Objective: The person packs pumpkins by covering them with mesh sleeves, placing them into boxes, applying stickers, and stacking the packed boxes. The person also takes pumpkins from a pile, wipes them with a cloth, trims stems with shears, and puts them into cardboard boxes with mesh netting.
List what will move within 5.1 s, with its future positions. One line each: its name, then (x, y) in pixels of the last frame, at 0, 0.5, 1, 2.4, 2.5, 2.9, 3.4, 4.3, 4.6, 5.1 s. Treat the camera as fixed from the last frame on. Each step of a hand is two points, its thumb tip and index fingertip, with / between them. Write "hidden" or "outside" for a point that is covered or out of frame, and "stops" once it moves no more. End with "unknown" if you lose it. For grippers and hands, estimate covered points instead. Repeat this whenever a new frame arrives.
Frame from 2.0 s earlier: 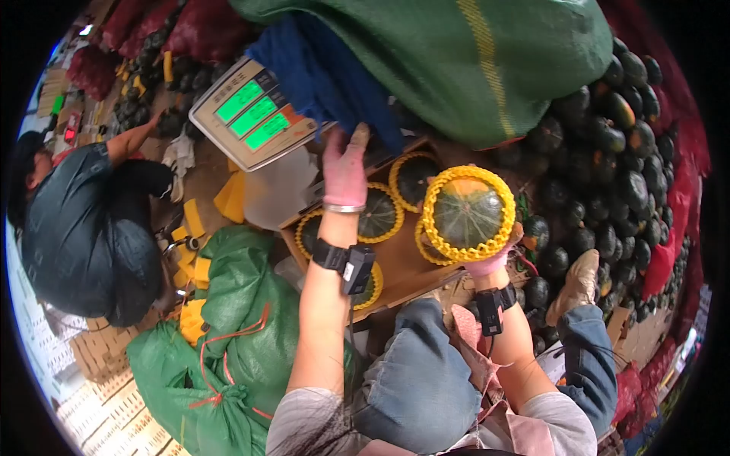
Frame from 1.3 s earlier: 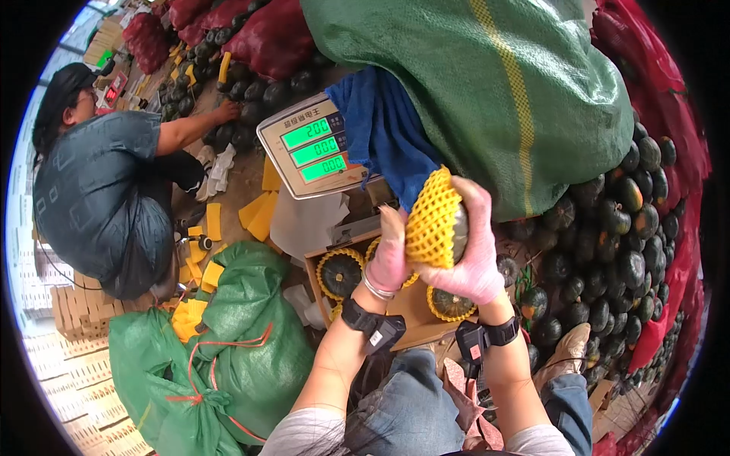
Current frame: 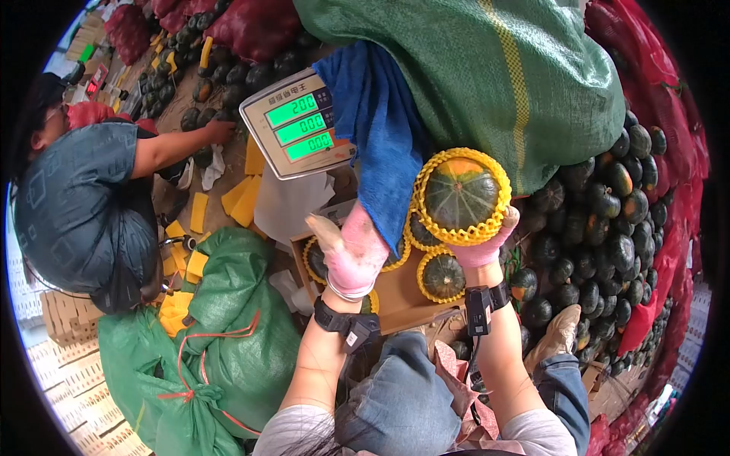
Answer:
green pumpkin in yellow mesh sleeve: (462, 197) (428, 232) (392, 307) (398, 288) (398, 288) (396, 286) (395, 294) stops
blue cloth: (376, 125) (383, 149) (383, 139) stops
sheet of green stickers: hidden hidden hidden (305, 355) (305, 355) (305, 355) (305, 355) (305, 355) (315, 439) (318, 440)
left hand: (298, 217)/(388, 176) (309, 204)/(382, 166) (381, 316)/(361, 271) (377, 311)/(367, 281) (391, 315)/(378, 267) (420, 307)/(413, 262) (308, 403)/(306, 365) outside/(316, 450) (340, 449)/(332, 443) (325, 442)/(313, 441)
right hand: (510, 208)/(475, 168) (423, 275)/(426, 193) (405, 327)/(380, 280) (422, 306)/(413, 271) (435, 299)/(428, 263) (436, 290)/(429, 260) (513, 335)/(509, 291) (637, 279)/(640, 253) (607, 300)/(606, 285) (597, 310)/(597, 293)

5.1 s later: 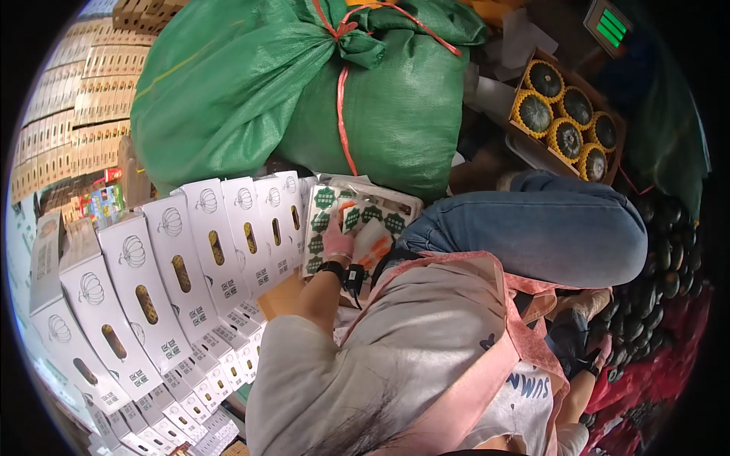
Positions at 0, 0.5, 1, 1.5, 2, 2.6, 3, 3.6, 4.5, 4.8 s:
sheet of green stickers: (359, 217) (342, 211) (345, 124) (505, 78) (544, 104) (544, 101) (480, 20) (464, 72) (509, 110) (484, 85)
sheet of orange stickers: (372, 244) (352, 252) (352, 252) hidden hidden hidden hidden hidden hidden hidden
green label sticker: hidden hidden (326, 92) (599, 50) (634, 75) (657, 114) (591, 147) (567, 138) stops
green label sticker: hidden hidden (364, 100) (614, 98) (591, 58) (566, 25) (551, 9) (520, 64) (591, 117) (652, 183)
green label sticker: hidden hidden (391, 112) hidden hidden hidden (580, 29) (554, 83) (564, 72) (566, 69)
green label sticker: hidden hidden hidden hidden hidden hidden (573, 46) hidden hidden (560, 95)
green label sticker: hidden hidden hidden hidden hidden hidden (549, 30) hidden hidden (534, 78)
green label sticker: hidden hidden hidden hidden hidden hidden (524, 18) hidden hidden (509, 59)
left hand: (355, 229)/(340, 219) (317, 219)/(312, 213) (305, 101)/(299, 94) (576, 43)/(558, 44) (621, 54)/(616, 57) (636, 59)/(632, 68) outside (495, 12)/(492, 15) (574, 75)/(570, 78) (530, 15)/(523, 18)

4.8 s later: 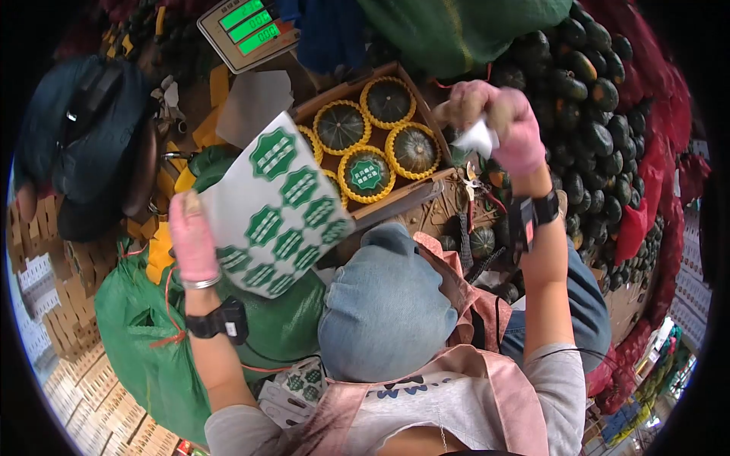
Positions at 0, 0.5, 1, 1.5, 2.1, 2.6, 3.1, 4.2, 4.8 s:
sheet of green stickers: (274, 211) (276, 250) (269, 247) (283, 219) (311, 193) (310, 175) (307, 172) (306, 193) (315, 220)
green label sticker: (471, 144) (421, 146) (417, 147) stops
green label sticker: (274, 153) (293, 199) (279, 184) (330, 206) (420, 153) (389, 99) stops
green label sticker: (299, 187) (306, 224) (290, 216) (319, 198) (343, 183) (325, 146) (323, 140) (334, 158) (333, 123)
green label sticker: (265, 225) (276, 261) (277, 255) (286, 241) (302, 191) (299, 168) (300, 164) (307, 188) (306, 205)
green label sticker: (233, 259) (248, 292) (249, 289) (237, 251) (267, 194) (272, 186) (273, 182) (266, 198) (272, 208)
left hand: (191, 195)/(197, 195) (205, 236)/(208, 236) (211, 226)/(212, 221) (231, 175)/(227, 178) (255, 138)/(251, 147) (225, 157)/(236, 160) (251, 184)/(249, 179) (262, 195)/(261, 194) (269, 207)/(266, 207)
right hand: (470, 142)/(460, 132) (423, 147)/(412, 115) (400, 165)/(404, 111) (341, 203)/(303, 187) (455, 139)/(434, 150) (391, 102)/(379, 77) (379, 103)/(377, 79) (369, 169)/(351, 158) (348, 114)/(334, 108)

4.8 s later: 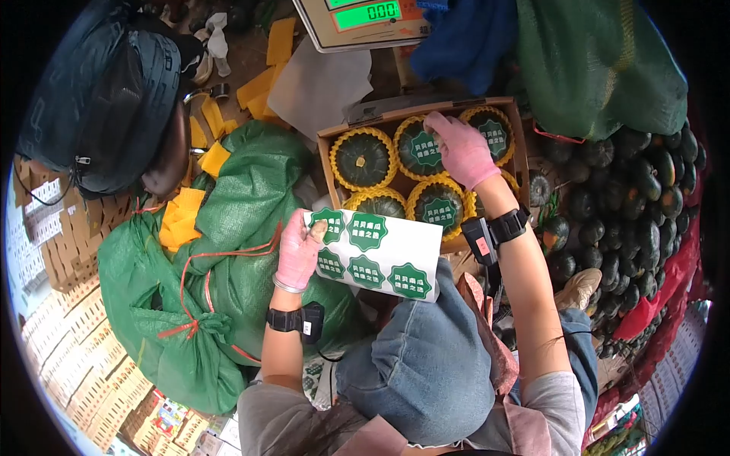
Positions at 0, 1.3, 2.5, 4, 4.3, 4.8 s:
sheet of green stickers: (374, 253) (355, 258) (338, 262) (327, 227) stops
green label sticker: (367, 231) (366, 156) stops
green label sticker: (327, 226) (301, 231) (321, 254) hidden (388, 228) (388, 228)
left hand: (324, 223)/(320, 222) (298, 227)/(296, 232) (294, 230)/(318, 239) (410, 243)/(394, 205) (403, 188)/(384, 146) (361, 261)/(317, 215)
right hand: (441, 138)/(428, 125) (389, 137)/(378, 122) (344, 254)/(333, 244) (423, 204)/(417, 198) (416, 156)/(411, 134) (492, 157)/(492, 145)

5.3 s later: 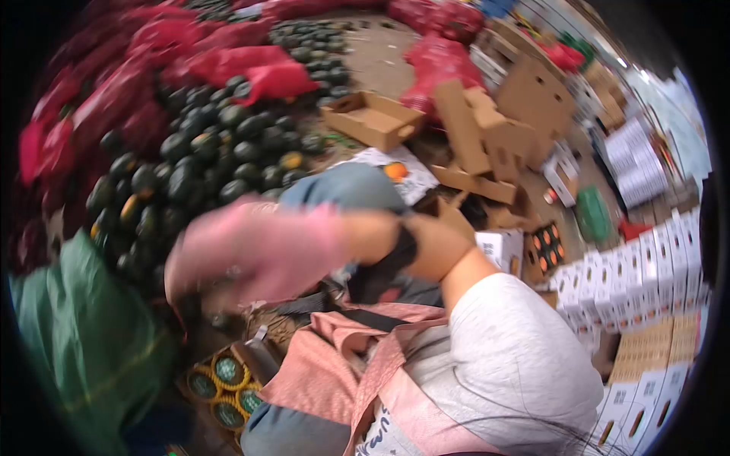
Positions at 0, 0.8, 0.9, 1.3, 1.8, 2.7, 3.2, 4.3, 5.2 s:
brown cardboard box of pumpkins: (230, 390) (230, 390) (230, 390) (230, 390) (230, 390) (230, 390) (230, 390) (244, 401) (235, 390)
white printed box lid: (394, 173) (379, 182) (382, 182) (369, 173) (191, 110) (204, 402) (227, 400) (237, 400) (235, 396)
left hand: (282, 379)/(250, 379) (311, 454)/(297, 451) outside outside (248, 444)/(220, 439) outside/(231, 455) (224, 455)/(231, 444) outside/(248, 446) (255, 436)/(272, 437)
right hand: (220, 308)/(177, 295) (337, 212)/(340, 220) (359, 219)/(358, 216) (366, 185)/(358, 196) (183, 60)/(132, 66) (197, 329)/(188, 323) (197, 347)/(208, 343) (206, 344)/(220, 347) (192, 352)/(192, 336)

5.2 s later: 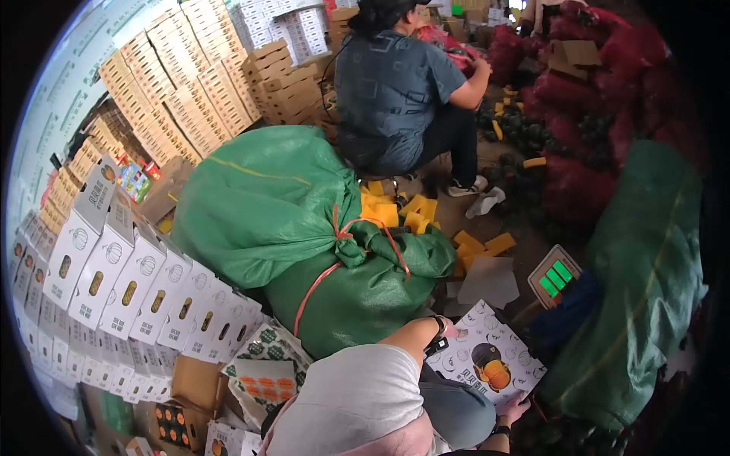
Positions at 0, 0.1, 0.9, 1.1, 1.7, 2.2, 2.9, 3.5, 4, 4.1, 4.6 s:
brown cardboard box of pumpkins: (485, 360) (492, 361) hidden hidden (38, 216) (51, 203) (52, 203) (47, 207) (49, 207) (51, 206) (50, 197)
white printed box lid: (485, 357) (492, 358) hidden hidden (38, 210) (51, 198) (52, 199) (47, 203) (49, 203) (52, 202) (51, 193)
left hand: (469, 327)/(451, 319) (483, 336)/(467, 323) unknown
right hand: (523, 390)/(524, 397) (521, 400)/(516, 405) (641, 370)/(652, 350) (616, 370)/(627, 355) (595, 363)/(604, 347) (578, 369)/(587, 351) (566, 371)/(578, 350) (558, 377)/(569, 355) (526, 373)/(532, 350) (527, 375)/(534, 352) (550, 376)/(560, 357)

